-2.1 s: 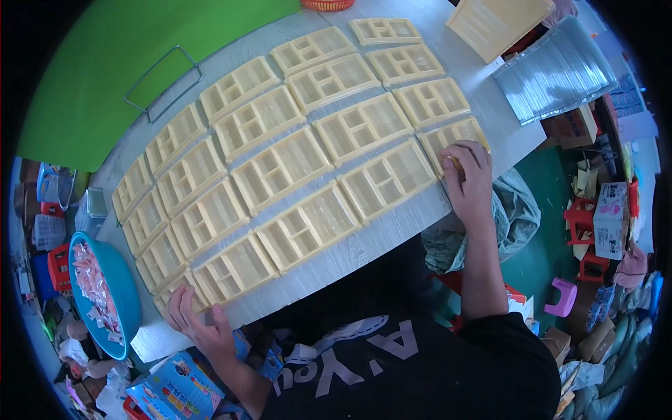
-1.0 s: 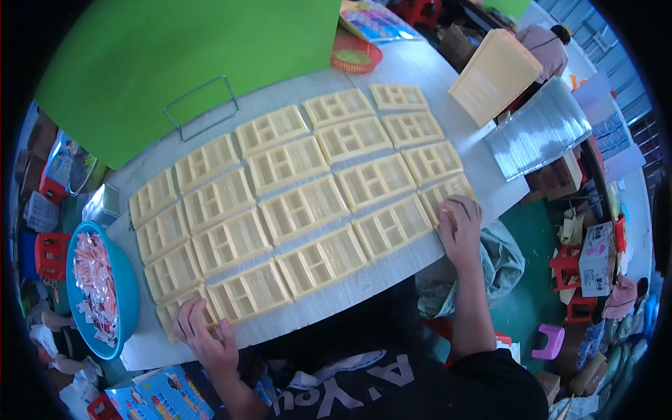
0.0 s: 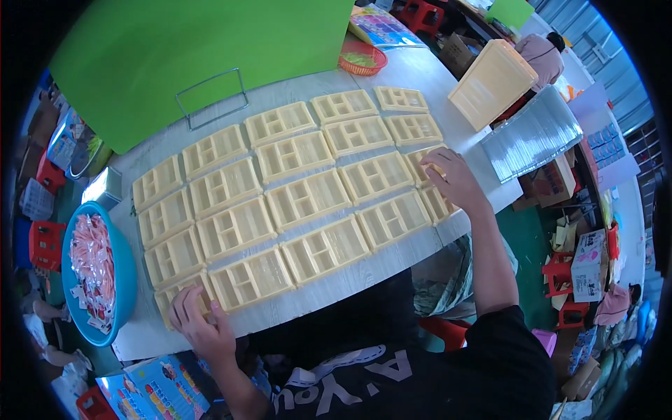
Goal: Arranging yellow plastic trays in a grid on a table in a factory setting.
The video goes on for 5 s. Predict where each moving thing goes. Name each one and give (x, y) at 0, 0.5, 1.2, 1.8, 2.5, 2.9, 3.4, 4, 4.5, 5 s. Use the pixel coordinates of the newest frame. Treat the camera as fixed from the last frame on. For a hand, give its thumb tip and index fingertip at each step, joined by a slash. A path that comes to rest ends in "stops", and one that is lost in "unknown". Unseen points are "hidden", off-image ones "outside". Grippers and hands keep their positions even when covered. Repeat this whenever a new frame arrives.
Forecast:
yellow plastic tray: (308, 198) (308, 198) (308, 198) (298, 204) (302, 206) (302, 206) (294, 210) stops
right hand: (430, 170)/(426, 163) (383, 182)/(379, 176) (384, 178)/(380, 173) (316, 215)/(313, 209) (326, 218)/(323, 209) (326, 220)/(324, 213) (296, 220)/(290, 213) (258, 252)/(245, 242) (260, 250)/(252, 242) (266, 246)/(261, 239)

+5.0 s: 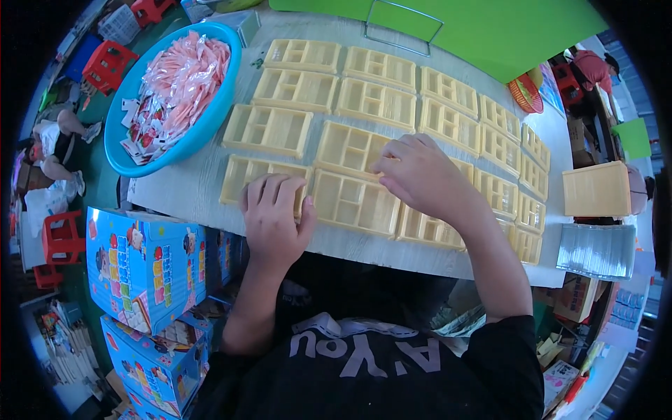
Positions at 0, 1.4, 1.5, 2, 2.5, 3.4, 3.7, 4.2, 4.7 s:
yellow plastic tray: (268, 130) (271, 131) (270, 131) (275, 134) (277, 138) stops
left hand: (308, 200)/(302, 182) (312, 202)/(306, 186) (311, 201)/(306, 185) (311, 200)/(307, 184) (314, 201)/(307, 185) (315, 205)/(307, 186) (318, 206)/(311, 184) stops
right hand: (386, 182)/(384, 174) (321, 153)/(306, 152) (323, 152)/(307, 152) (328, 155)/(312, 153) (326, 153)/(317, 152) (316, 127)/(313, 117) (314, 123)/(314, 112) (307, 83)/(306, 72) (321, 74)/(327, 72)

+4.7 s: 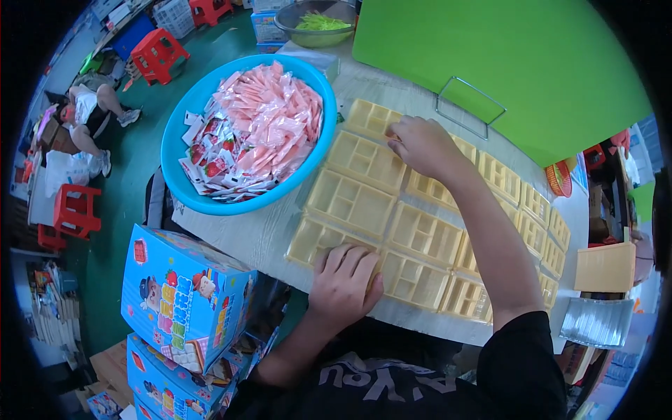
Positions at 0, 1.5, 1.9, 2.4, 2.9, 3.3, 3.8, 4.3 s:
yellow plastic tray: (459, 149) (442, 153) stops
yellow plastic tray: (503, 208) (503, 208) (503, 208) (503, 208) (491, 218) stops
right hand: (393, 142)/(398, 140) (444, 167)/(447, 167) (443, 168)/(444, 167) (495, 191)/(499, 178) (493, 203)/(496, 192) (492, 203)/(495, 193) (491, 205)/(494, 194) (498, 205)/(501, 192)

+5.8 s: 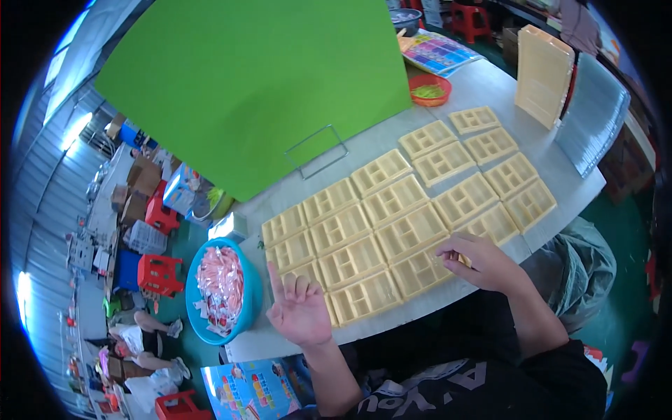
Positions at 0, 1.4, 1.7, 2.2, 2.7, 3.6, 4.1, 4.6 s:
left hand: (271, 304)/(271, 260) (261, 303)/(294, 238) (249, 299)/(285, 234) (245, 296)/(283, 236) (251, 290)/(281, 235) (299, 300)/(329, 258) (474, 343)/(489, 328) (472, 339)/(484, 325)
right hand: (447, 264)/(442, 253) (450, 291)/(441, 288) (450, 291)/(442, 288) (449, 292)/(438, 285) (448, 292)/(438, 285) (450, 293)/(443, 288) (437, 155)/(428, 141) (438, 165)/(431, 154)

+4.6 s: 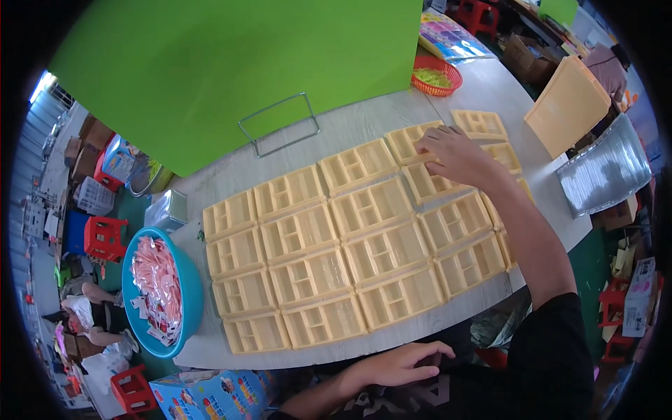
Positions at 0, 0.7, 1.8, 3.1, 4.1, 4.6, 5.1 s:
yellow plastic tray: (503, 159) (503, 159) (489, 167) stops
left hand: (437, 372)/(450, 355) (434, 376)/(448, 358) (399, 368)/(407, 356) (415, 347)/(421, 341) stops
right hand: (430, 166)/(424, 152) (451, 147)/(448, 133) (482, 153)/(479, 143) (525, 232)/(539, 203) (529, 207)/(534, 189) (521, 184)/(520, 167) (499, 171)/(498, 164)

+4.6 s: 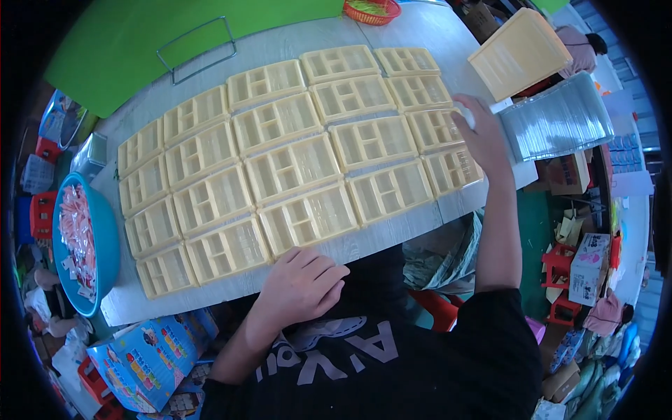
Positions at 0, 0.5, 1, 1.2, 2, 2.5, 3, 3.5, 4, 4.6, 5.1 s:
yellow plastic tray: (406, 60) (406, 60) (406, 60) (406, 60) (406, 60) (410, 65) (410, 63) (420, 61) stops
left hand: (338, 283)/(342, 275) (338, 283)/(342, 273) (339, 283)/(343, 273) (340, 283)/(343, 273) (344, 285)/(347, 274) (349, 293)/(350, 278) (349, 293)/(350, 277) (350, 290)/(350, 275) (347, 284)/(347, 271) (338, 279)/(341, 268) (340, 278)/(343, 270)
right hand: (459, 116)/(459, 99) (435, 101)/(434, 96) (434, 103)/(434, 96) (434, 104)/(434, 97) (427, 77)/(429, 66) (413, 83)/(415, 76) (410, 71)/(408, 64) (371, 78)/(369, 70) (372, 79)/(372, 76) (362, 77)/(361, 75) (385, 90)/(384, 83)

